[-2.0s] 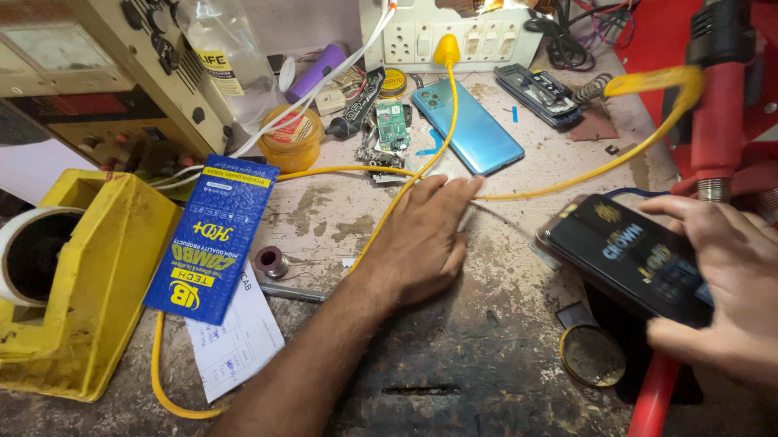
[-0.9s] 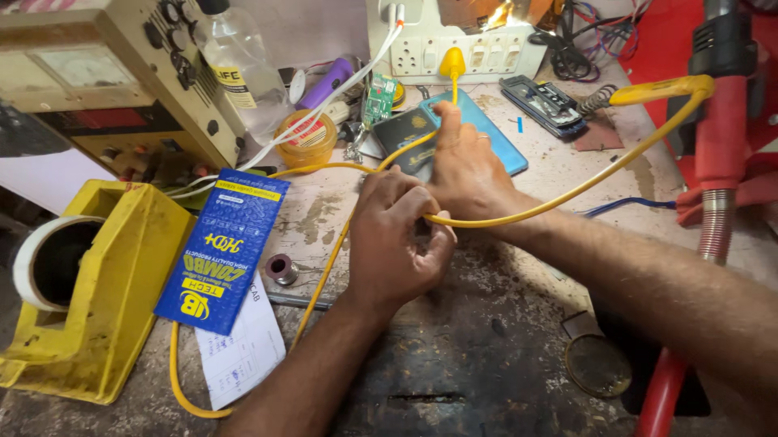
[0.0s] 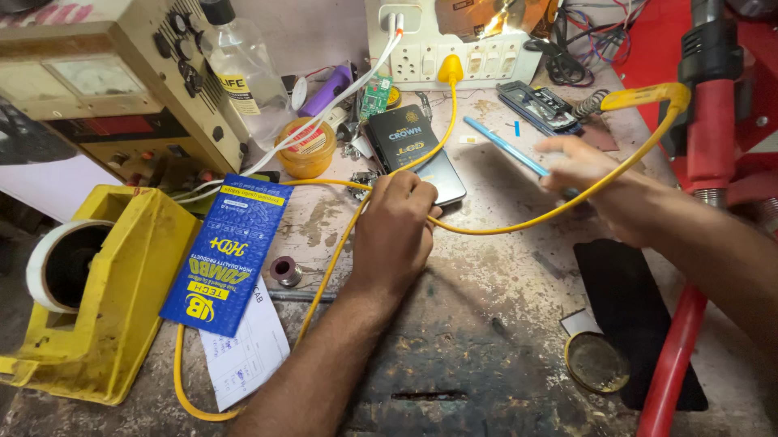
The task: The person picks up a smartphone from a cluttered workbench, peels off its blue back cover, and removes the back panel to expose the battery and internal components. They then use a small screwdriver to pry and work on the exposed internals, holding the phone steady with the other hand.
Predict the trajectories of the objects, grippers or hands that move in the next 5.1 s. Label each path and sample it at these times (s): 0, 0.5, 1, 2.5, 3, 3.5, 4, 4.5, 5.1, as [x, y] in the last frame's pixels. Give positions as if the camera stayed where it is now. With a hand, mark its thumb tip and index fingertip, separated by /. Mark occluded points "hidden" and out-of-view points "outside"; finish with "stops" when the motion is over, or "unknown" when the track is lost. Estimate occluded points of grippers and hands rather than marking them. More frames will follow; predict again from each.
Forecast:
blue smartphone: [517, 155] [512, 217] [507, 347] [481, 229] [483, 228] [480, 222] [460, 237] stops
blue phone back cover: [517, 155] [513, 232] [507, 349] hidden hidden hidden [460, 237] stops
yellow soldering iron cable: [489, 232] [501, 243] [505, 255] [518, 240] stops
left hand: [432, 208]/[429, 202] [456, 203]/[448, 193] [433, 248]/[442, 250] [460, 223]/[407, 167] [477, 240]/[403, 166] [492, 258]/[404, 154] [428, 266]/[452, 205] [420, 251]/[393, 168] [433, 266]/[388, 166]
right hand: [540, 176]/[531, 148] [564, 209]/[491, 219] [615, 316]/[518, 332] [549, 321]/[486, 251] [547, 318]/[493, 251] [543, 315]/[493, 251] [500, 319]/[486, 269] [510, 319]/[501, 283] [514, 334]/[479, 272]

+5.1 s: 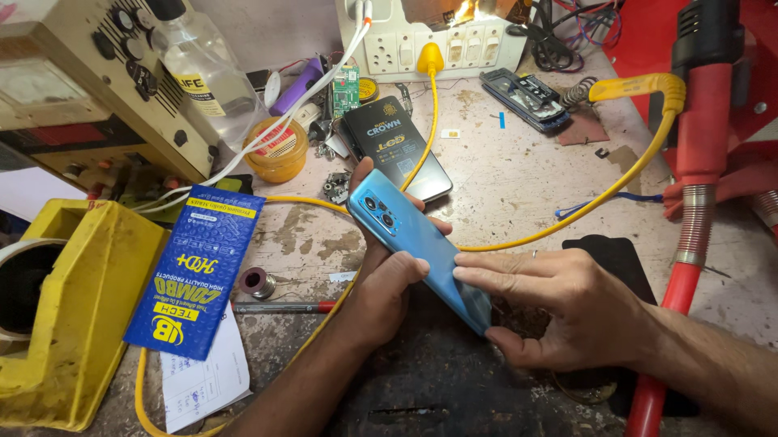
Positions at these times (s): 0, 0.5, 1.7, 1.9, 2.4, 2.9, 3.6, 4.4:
blue smartphone: [425, 249] [420, 251] [411, 248] [422, 261] [414, 258] [431, 224] [433, 253] [428, 260]
blue phone back cover: [425, 249] [420, 251] [411, 248] [422, 261] [414, 258] [431, 224] [433, 253] [428, 262]
left hand: [415, 270]/[367, 164] [413, 263]/[369, 169] [404, 257]/[354, 174] [422, 267]/[369, 184] [409, 264]/[376, 166] [431, 217]/[345, 158] [415, 242]/[366, 181] [373, 216]/[382, 194]
right hand: [501, 337]/[463, 274] [505, 316]/[463, 279] [488, 329]/[461, 297] [497, 313]/[462, 272] [483, 294]/[472, 256] [494, 284]/[482, 241] [483, 335]/[473, 268] [480, 340]/[469, 276]

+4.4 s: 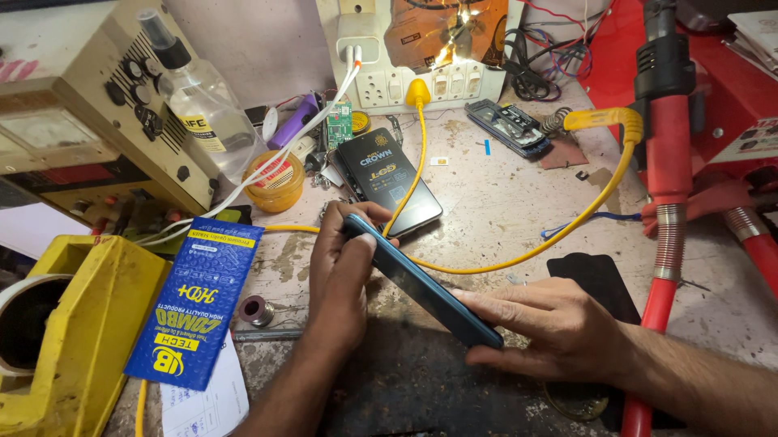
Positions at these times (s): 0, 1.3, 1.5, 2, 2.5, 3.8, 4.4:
blue smartphone: [422, 283] [429, 295] [429, 296] [427, 299] [426, 309] [422, 279] [424, 282]
left hand: [368, 242]/[376, 220] [362, 241]/[377, 239] [361, 241]/[391, 214] [355, 236]/[363, 187] [365, 255]/[343, 173] [360, 241]/[337, 180] [411, 275]/[351, 193]
right hand: [476, 361]/[462, 297] [477, 362]/[464, 308] [479, 361]/[461, 305] [477, 363]/[456, 309] [477, 361]/[450, 304] [487, 345]/[455, 281] [482, 348]/[452, 287]

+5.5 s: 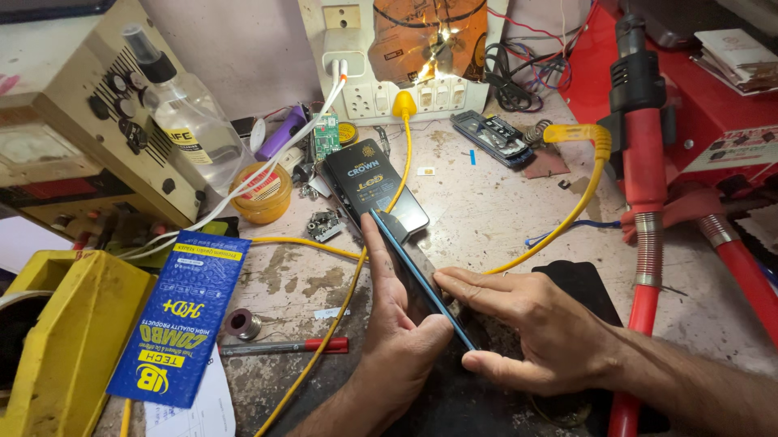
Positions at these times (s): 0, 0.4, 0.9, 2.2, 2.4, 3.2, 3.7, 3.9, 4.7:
blue smartphone: [422, 279] [424, 279] [443, 278] [442, 266] [436, 271] [414, 267] [426, 279] [429, 281] [408, 297]
blue phone back cover: hidden hidden hidden [435, 271] [427, 276] [414, 264] [424, 272] [427, 268] [428, 255]
left hand: [446, 322]/[364, 219] [452, 327]/[367, 223] [468, 357]/[395, 215] [450, 302]/[361, 210] [444, 307]/[357, 206] [406, 285]/[371, 200] [408, 280]/[410, 226] [415, 279]/[414, 227] [384, 256]/[359, 189]
right hand: [473, 364]/[444, 273] [479, 366]/[447, 267] [478, 364]/[456, 254] [505, 341]/[447, 242] [493, 344]/[443, 248] [481, 329]/[442, 246] [490, 323]/[465, 297] [498, 307]/[479, 287] [498, 293]/[500, 276]

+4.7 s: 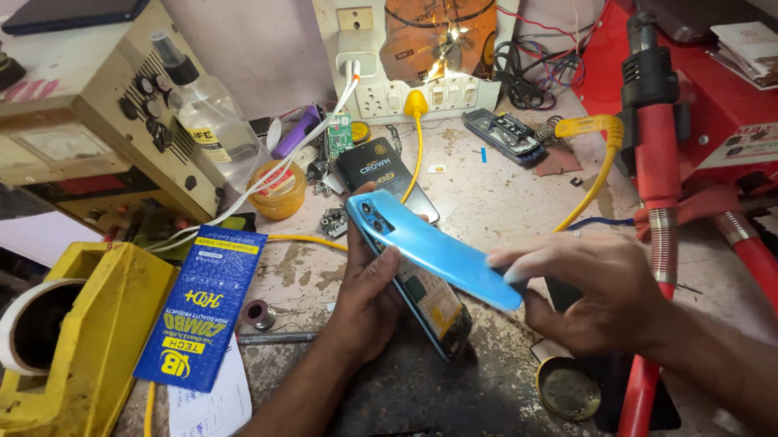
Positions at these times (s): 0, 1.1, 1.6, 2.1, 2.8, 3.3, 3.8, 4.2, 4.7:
blue smartphone: [418, 291] [444, 313] [452, 318] [405, 318] [379, 317] [369, 277] [425, 298] [458, 333] [468, 353]
blue phone back cover: [438, 250] [519, 257] [539, 243] [571, 174] [549, 164] [520, 202] [426, 262] stops
small camera lens cover: hidden hidden hidden [425, 252] [391, 243] [336, 209] [392, 230] [435, 256] [469, 285]
left hand: [395, 250]/[371, 186] [453, 327]/[434, 204] [462, 343]/[452, 206] [409, 282]/[465, 266] [354, 276]/[443, 238] [329, 241]/[355, 162] [354, 233]/[402, 185] [391, 254]/[462, 222] [405, 274]/[499, 260]
right hand: [508, 289]/[510, 272] [602, 307]/[525, 248] [655, 286]/[572, 237] [624, 179]/[606, 181] [626, 151]/[617, 158] [578, 243]/[577, 217] [512, 289]/[523, 232] [506, 293]/[507, 265] [487, 323]/[493, 237]

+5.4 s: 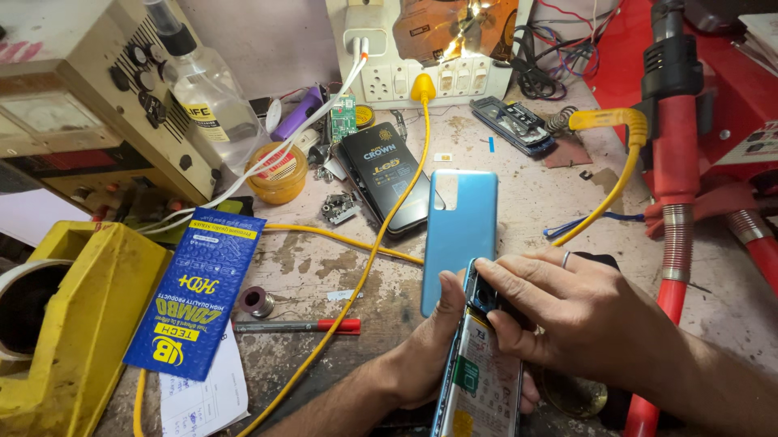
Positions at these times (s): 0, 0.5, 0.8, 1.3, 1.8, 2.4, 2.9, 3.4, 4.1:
blue smartphone: [483, 358] [490, 363] [495, 364] [494, 364] [495, 363] [487, 356] [477, 362] [473, 356] [462, 371]
small camera lens cover: [481, 291] [481, 290] [483, 291] [482, 292] [483, 293] [478, 280] [515, 255] [508, 254] hidden
left hand: [436, 279]/[531, 348] [456, 291]/[523, 349] [460, 303]/[495, 269] [458, 300]/[502, 277] [461, 296]/[503, 274] [444, 275]/[530, 320] [465, 283]/[524, 281] [459, 272]/[523, 292] [454, 312]/[517, 316]
right hand: [499, 316]/[484, 267] [495, 315]/[483, 273] [494, 317]/[481, 272] [493, 319]/[483, 271] [496, 320]/[482, 271] [502, 297]/[482, 254] [538, 251]/[511, 231] [515, 272]/[507, 252] [506, 266]/[494, 240]

